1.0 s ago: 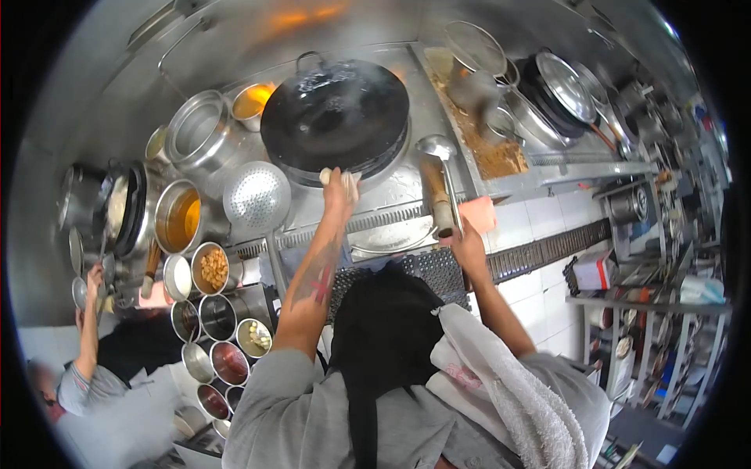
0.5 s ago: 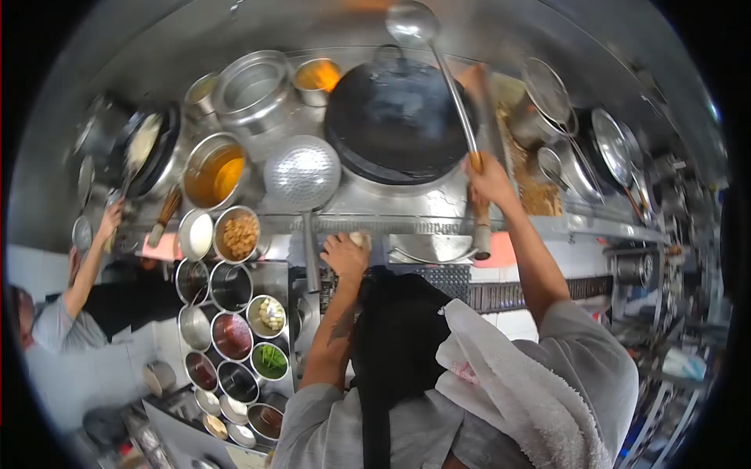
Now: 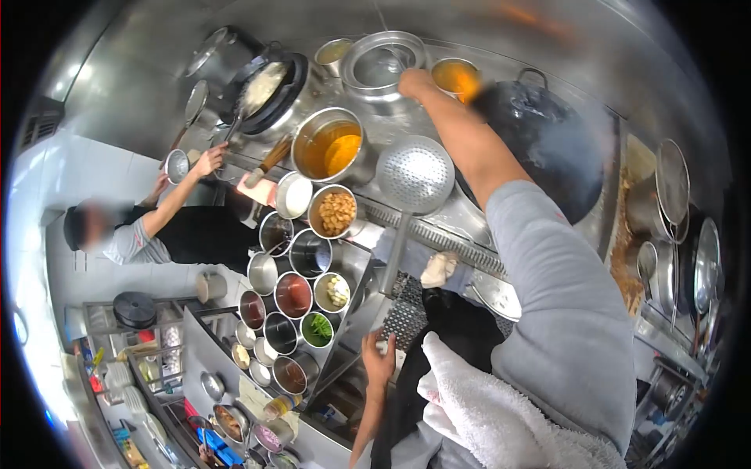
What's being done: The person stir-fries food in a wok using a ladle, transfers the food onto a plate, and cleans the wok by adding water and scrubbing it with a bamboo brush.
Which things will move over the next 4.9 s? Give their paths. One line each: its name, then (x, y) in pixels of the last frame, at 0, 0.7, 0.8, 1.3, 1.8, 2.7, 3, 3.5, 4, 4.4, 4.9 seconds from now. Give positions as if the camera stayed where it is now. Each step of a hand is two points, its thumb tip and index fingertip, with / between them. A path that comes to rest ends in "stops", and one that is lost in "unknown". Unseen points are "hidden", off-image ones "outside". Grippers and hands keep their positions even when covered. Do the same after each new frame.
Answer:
long steel ladle: (549, 101) (501, 55) (548, 82) (589, 316) (596, 328) stops
bamboo wok brush: (569, 280) (569, 280) (569, 280) (569, 280) (569, 295) (618, 248) (566, 308) (560, 336) stops
small cream cloth: (439, 270) (439, 270) (439, 270) (445, 263) (504, 319) (517, 234) (492, 301) (549, 341) (531, 301) (532, 329) (521, 337)
left hand: (394, 336)/(384, 331) (396, 329)/(385, 316) (408, 324)/(399, 312) (461, 275)/(434, 257) (519, 324)/(515, 315) (518, 227)/(523, 227) (501, 291)/(509, 281) (534, 355)/(554, 329) (497, 316)/(497, 312) (515, 337)/(519, 326) (531, 354)/(530, 335)
right hand: (410, 84)/(410, 82) (506, 85)/(503, 98) (544, 134)/(545, 148) (558, 362)/(567, 357) (559, 306)/(576, 300) (616, 294)/(630, 265) (563, 329)/(572, 314) (566, 366)/(567, 348) (576, 316)/(574, 304) (566, 336)/(574, 325) (556, 342)/(552, 332)

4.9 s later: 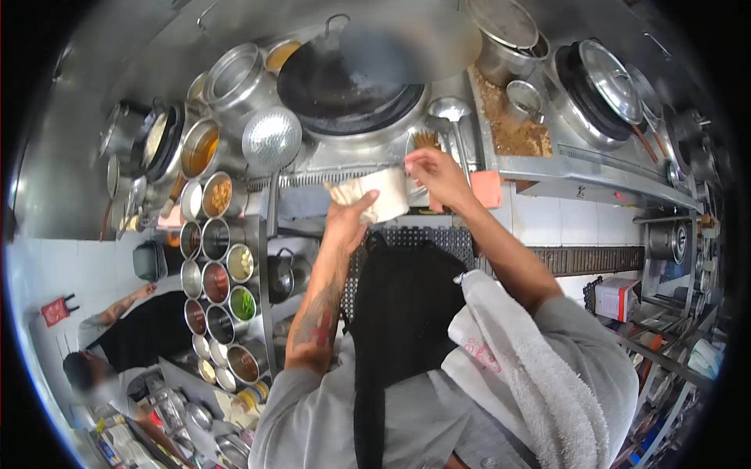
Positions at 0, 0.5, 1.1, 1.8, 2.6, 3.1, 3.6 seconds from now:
bamboo wok brush: (429, 158) (429, 158) (425, 111) (323, 89) (431, 15) (438, 163) (438, 164)
small cream cloth: (375, 193) (351, 197) (335, 147) (338, 125) (318, 160) (319, 194) (317, 203)
left hand: (373, 190)/(371, 180) (354, 183)/(370, 182) (315, 125)/(329, 129) (338, 111)/(343, 115) (302, 139)/(314, 140) (320, 191)/(306, 195) (383, 266)/(375, 254)
right hand: (408, 175)/(403, 171) (378, 198)/(373, 183) (429, 122)/(437, 108) (347, 68)/(352, 70) (426, 19)/(438, 24) (427, 184)/(439, 174) (462, 250)/(479, 233)

